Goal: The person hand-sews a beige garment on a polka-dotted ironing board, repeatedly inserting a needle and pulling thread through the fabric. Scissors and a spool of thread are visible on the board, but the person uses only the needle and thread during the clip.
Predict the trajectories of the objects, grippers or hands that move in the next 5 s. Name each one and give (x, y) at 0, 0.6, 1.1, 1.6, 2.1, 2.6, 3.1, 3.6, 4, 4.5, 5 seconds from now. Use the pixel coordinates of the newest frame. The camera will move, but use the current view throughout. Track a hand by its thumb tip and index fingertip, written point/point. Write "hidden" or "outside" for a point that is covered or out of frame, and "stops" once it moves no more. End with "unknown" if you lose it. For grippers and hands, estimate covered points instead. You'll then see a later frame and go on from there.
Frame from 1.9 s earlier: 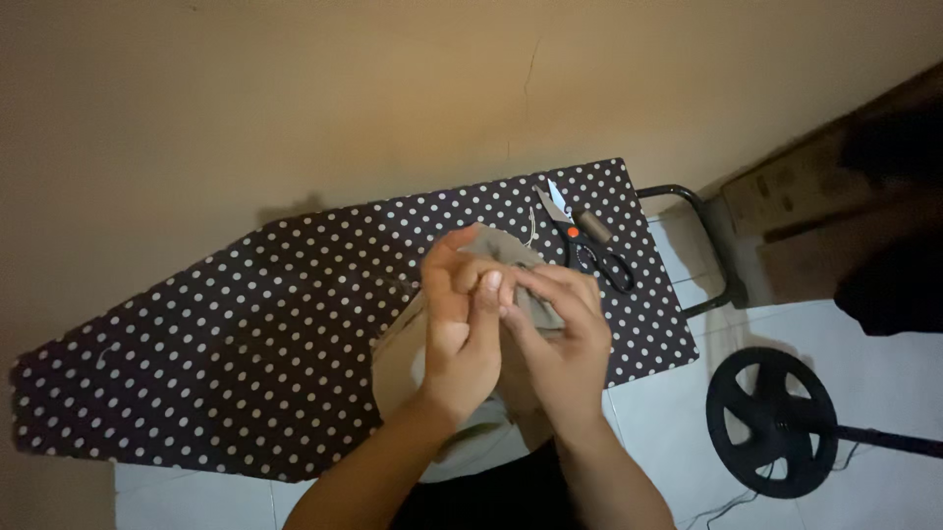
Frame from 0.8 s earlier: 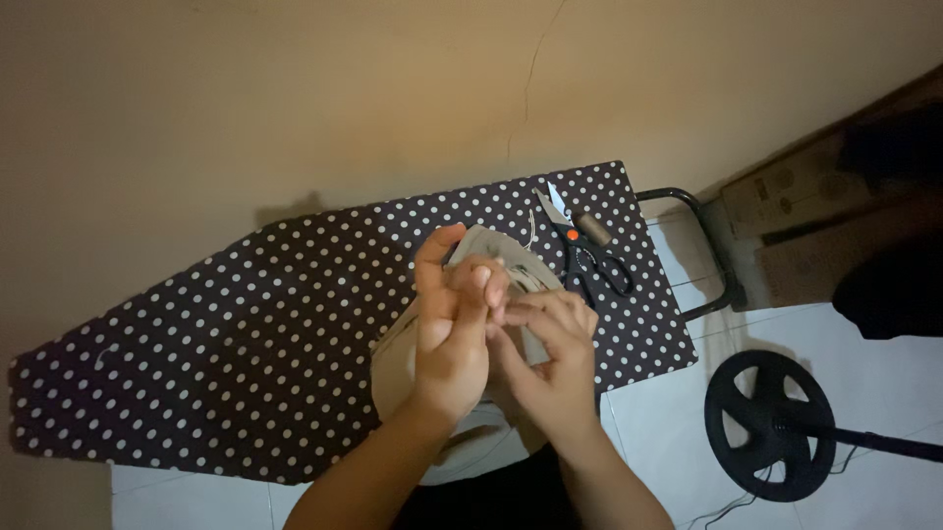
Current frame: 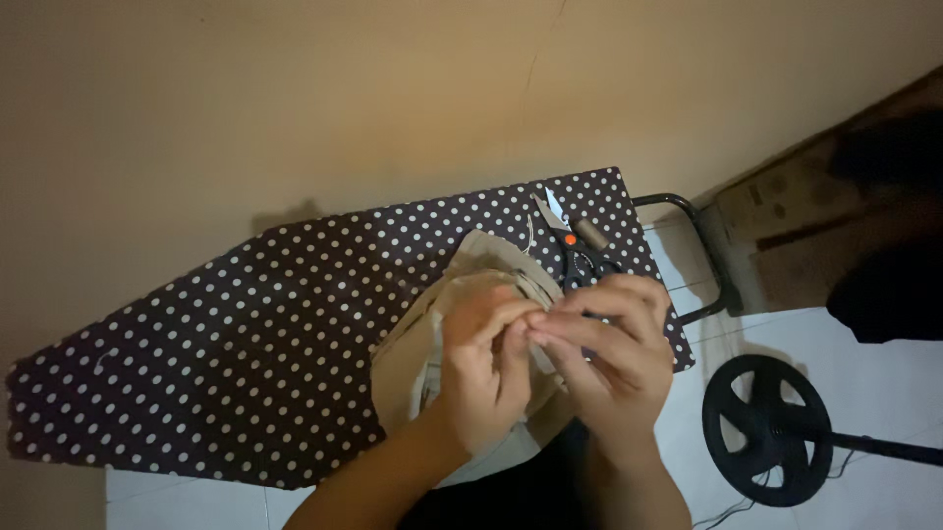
sewing needle with thread: (528, 324) (564, 318) (514, 334) (503, 325) (525, 317) (526, 318) (520, 312) (516, 307) (515, 294) (510, 314) (634, 165)
left hand: (525, 318)/(539, 313) (509, 318)/(493, 268) (503, 320)/(486, 274) (488, 304)/(482, 256) (508, 330)/(457, 275) (517, 323)/(485, 344) (516, 316)/(489, 305) (513, 303)/(482, 291) (504, 306)/(457, 240) (517, 329)/(478, 228) (468, 250)/(478, 195)
right hand: (530, 332)/(540, 313) (579, 324)/(589, 301) (506, 349)/(512, 322) (509, 332)/(503, 323) (538, 320)/(530, 312) (527, 326)/(531, 317) (522, 321)/(527, 307) (514, 318)/(528, 303) (525, 300)/(524, 290) (515, 324)/(512, 303) (725, 161)/(717, 152)

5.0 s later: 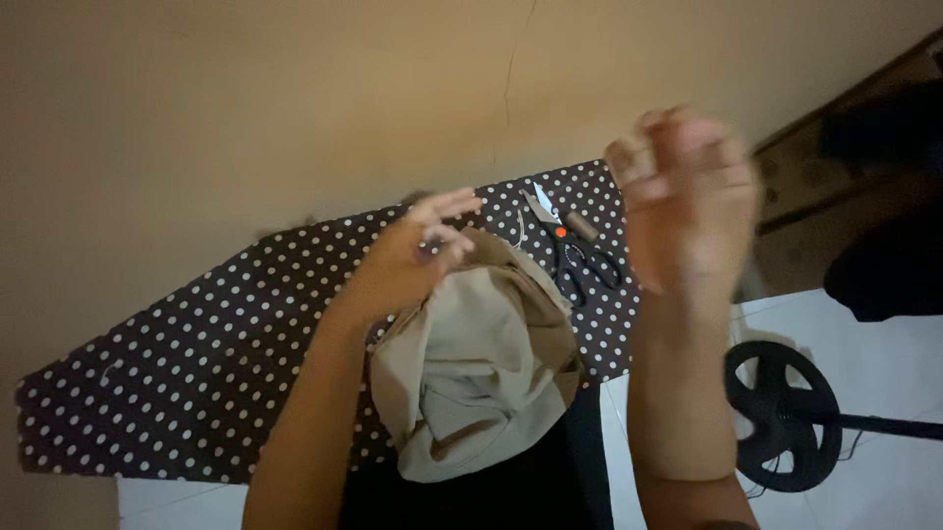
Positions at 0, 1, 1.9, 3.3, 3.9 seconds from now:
sewing needle with thread: (611, 159) hidden (590, 225) (459, 433) (467, 448)
left hand: (458, 250)/(467, 197) (427, 231)/(427, 188) (590, 246)/(578, 232) (448, 421)/(475, 427) (454, 443)/(483, 463)
right hand: (694, 148)/(687, 141) outside/(930, 283) (641, 176)/(637, 183) (457, 458)/(452, 452) (474, 465)/(476, 464)

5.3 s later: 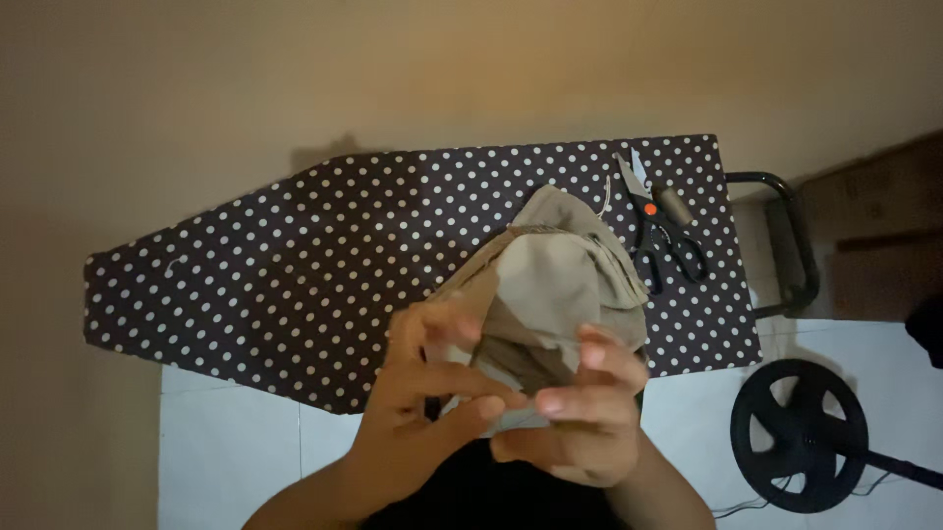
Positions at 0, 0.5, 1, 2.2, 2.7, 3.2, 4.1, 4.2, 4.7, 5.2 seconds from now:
sewing needle with thread: (519, 403) (493, 429) (485, 373) (521, 332) (519, 319) (507, 322) (589, 246) (632, 220) (787, 206) (581, 231)
left hand: (503, 410)/(515, 397) (491, 441)/(491, 425) (478, 388)/(477, 385) (514, 324)/(481, 330) (504, 319)/(493, 310) (496, 324)/(509, 316) (303, 104)/(318, 121) (332, 84)/(333, 93) (362, 104)/(359, 101) (471, 133)/(484, 94)
right hand: (488, 445)/(496, 448) (508, 410)/(507, 406) (492, 362)/(489, 359) (537, 323)/(527, 334) (534, 321)/(518, 322) (516, 330)/(510, 325) (605, 229)/(592, 251) (656, 203)/(639, 230) (845, 196)/(810, 225) (599, 236)/(585, 245)

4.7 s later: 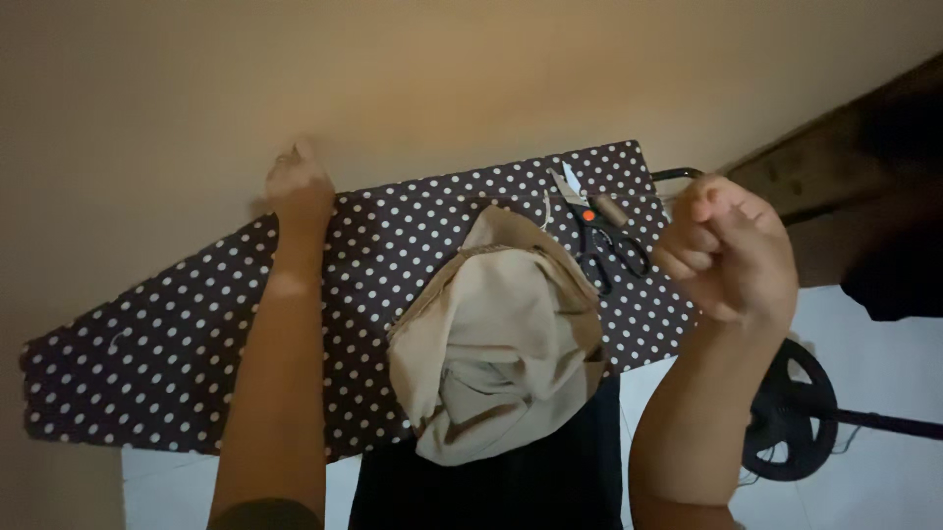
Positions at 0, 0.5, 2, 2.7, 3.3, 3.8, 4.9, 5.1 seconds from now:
beige garment: (498, 342) (498, 342) (493, 336) (480, 329) (518, 331) (527, 321) (482, 352) (489, 347)
sewing needle with thread: (695, 206) (521, 253) hidden hidden hidden hidden hidden hidden
left hand: (306, 159)/(304, 157) (405, 177)/(412, 141) (479, 315)/(470, 298) (483, 409)/(490, 400) (488, 364)/(464, 339) (416, 290)/(418, 293) (516, 338)/(511, 313) (507, 339)/(512, 316)
right hand: (727, 194)/(704, 223) (538, 255)/(527, 264) (553, 259)/(574, 265) (534, 352)/(534, 325) (601, 286)/(639, 274) (657, 230)/(705, 227) (557, 321)/(596, 299) (554, 316)/(597, 300)

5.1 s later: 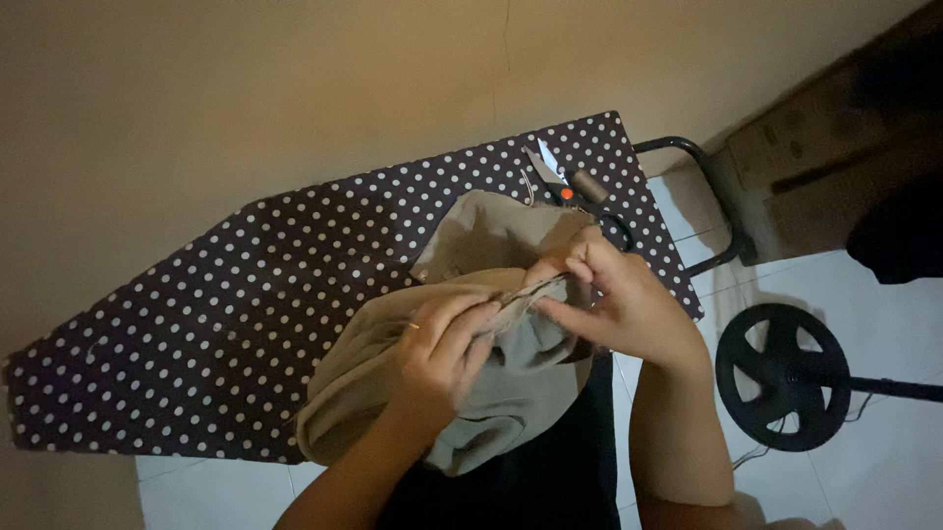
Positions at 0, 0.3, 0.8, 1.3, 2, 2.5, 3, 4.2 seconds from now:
left hand: (489, 332)/(492, 308) (488, 323)/(489, 304) (472, 326)/(468, 306) (486, 332)/(484, 319) (468, 340)/(464, 309) (504, 345)/(510, 343) (501, 354)/(506, 346) (510, 353)/(513, 348)
right hand: (538, 304)/(580, 285) (542, 303)/(585, 278) (527, 309)/(577, 285) (527, 311)/(575, 282) (538, 317)/(581, 293) (606, 275)/(585, 291) (562, 352)/(575, 342) (563, 330)/(582, 319)

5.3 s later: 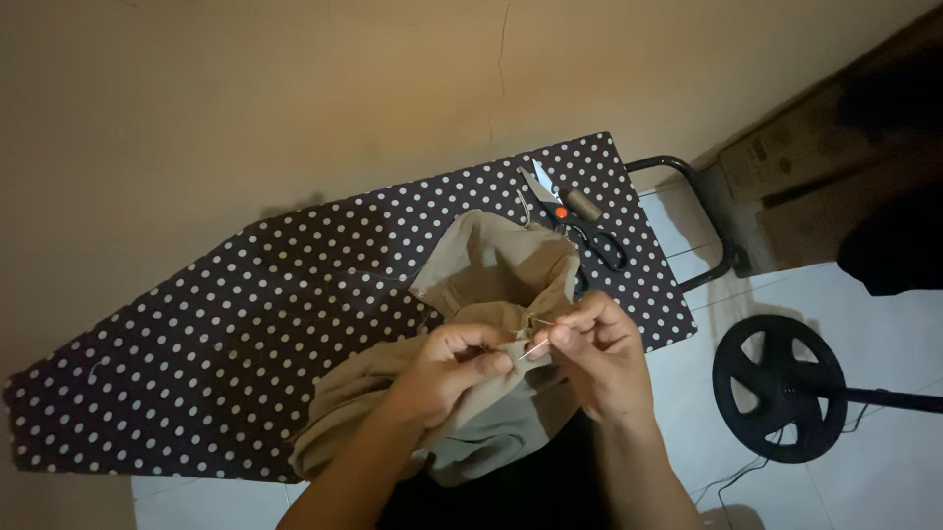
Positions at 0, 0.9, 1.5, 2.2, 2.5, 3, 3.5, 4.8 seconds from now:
sewing needle with thread: (533, 349) (539, 348) (542, 339) (542, 340) (541, 339) (520, 368) (499, 347) (573, 349)
left hand: (506, 361)/(512, 364) (512, 348)/(508, 331) (503, 363)/(494, 343) (494, 363)/(485, 333) (503, 368)/(498, 357) (506, 380)/(509, 371) (495, 352)/(489, 353) (458, 313)/(457, 321)
right hand: (564, 331)/(572, 328) (554, 358)/(565, 360) (567, 342)/(578, 339) (566, 339)/(579, 338) (565, 332)/(580, 331) (555, 338)/(569, 336) (519, 373)/(511, 345) (654, 336)/(650, 333)

